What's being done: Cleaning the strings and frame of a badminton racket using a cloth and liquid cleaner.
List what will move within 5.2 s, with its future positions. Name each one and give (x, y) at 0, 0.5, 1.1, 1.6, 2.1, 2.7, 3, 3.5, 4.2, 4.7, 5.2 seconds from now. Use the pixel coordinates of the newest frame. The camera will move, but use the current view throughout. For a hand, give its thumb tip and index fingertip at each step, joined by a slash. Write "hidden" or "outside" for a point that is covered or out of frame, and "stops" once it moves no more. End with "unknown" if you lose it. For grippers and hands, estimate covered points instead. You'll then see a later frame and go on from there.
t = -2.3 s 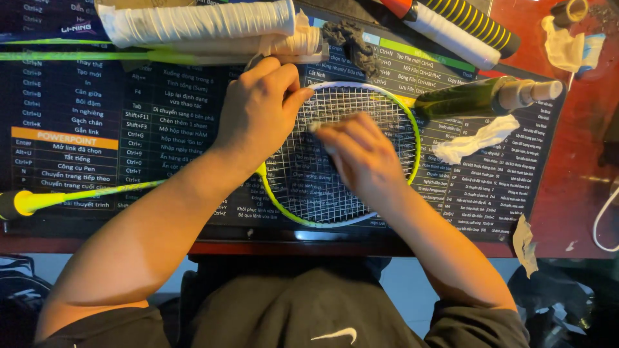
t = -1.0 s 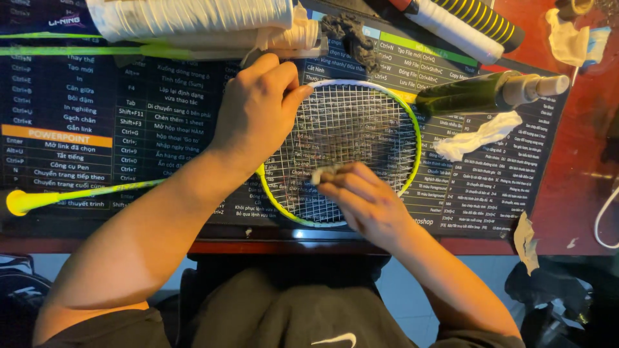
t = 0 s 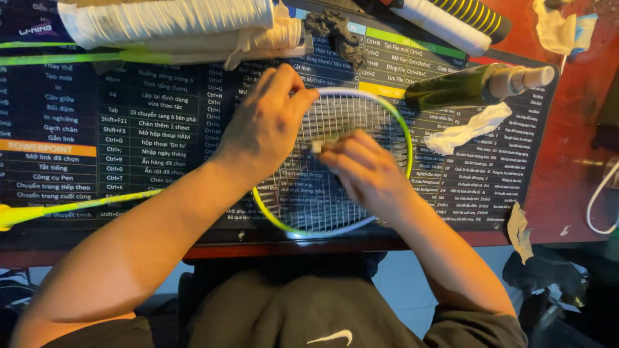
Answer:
neon yellow and white badminton racket: (308, 166) (305, 148) (308, 146) (310, 142) (312, 141) (313, 142) (310, 142) (306, 145) (299, 152) (307, 146) (311, 146)
small grayish wad of cloth: (318, 147) (341, 171) (343, 117) (323, 176) (329, 109) (337, 182) (329, 130) (336, 151) (344, 103) (338, 103) (339, 186)
left hand: (295, 104)/(311, 85) (289, 91)/(299, 77) (305, 195)/(304, 93) (304, 193)/(298, 87) (301, 195)/(303, 87) (304, 195)/(302, 86) (300, 195)/(304, 88) (296, 195)/(300, 83) (284, 201)/(290, 93) (320, 186)/(315, 92) (325, 184)/(316, 90)
right hand: (334, 168)/(323, 154) (352, 182)/(348, 172) (363, 138)/(353, 115) (345, 195)/(327, 177) (347, 114)/(336, 95) (355, 202)/(344, 183) (348, 139)/(337, 121) (363, 174)/(345, 155) (354, 125)/(350, 105) (352, 123)/(346, 104) (360, 203)/(349, 195)

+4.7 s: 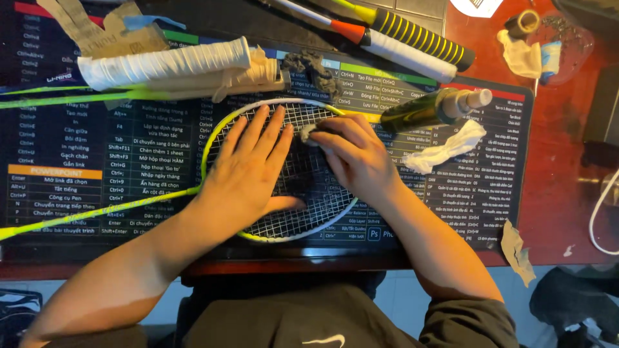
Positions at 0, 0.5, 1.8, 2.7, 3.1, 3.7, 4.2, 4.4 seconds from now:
neon yellow and white badminton racket: (284, 172) (286, 172) (280, 175) (289, 184) stops
small grayish wad of cloth: (309, 133) (317, 208) (313, 142) (324, 139) (323, 168) (321, 188) (313, 152) (321, 169)
left hand: (299, 209)/(288, 125) (303, 207)/(287, 123) (298, 200)/(284, 117) (306, 218)/(292, 132) stops
right hand: (324, 150)/(315, 134) (337, 224)/(326, 217) (326, 155)/(317, 138) (337, 145)/(330, 128) (344, 182)/(323, 166) (337, 193)/(323, 174) (323, 160)/(313, 136) (338, 191)/(320, 170)

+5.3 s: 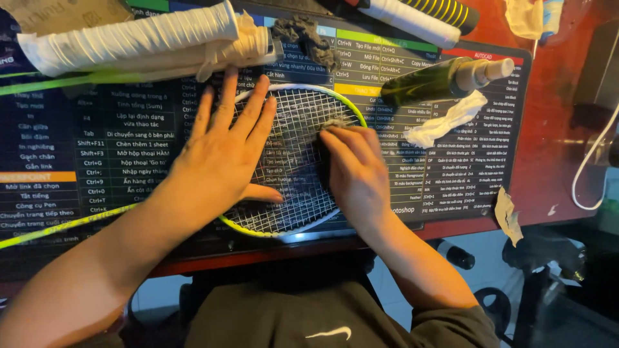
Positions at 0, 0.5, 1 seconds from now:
small grayish wad of cloth: (331, 127) (284, 134) (324, 129)
right hand: (334, 149)/(325, 129) (294, 178)/(278, 148) (332, 156)/(320, 137)

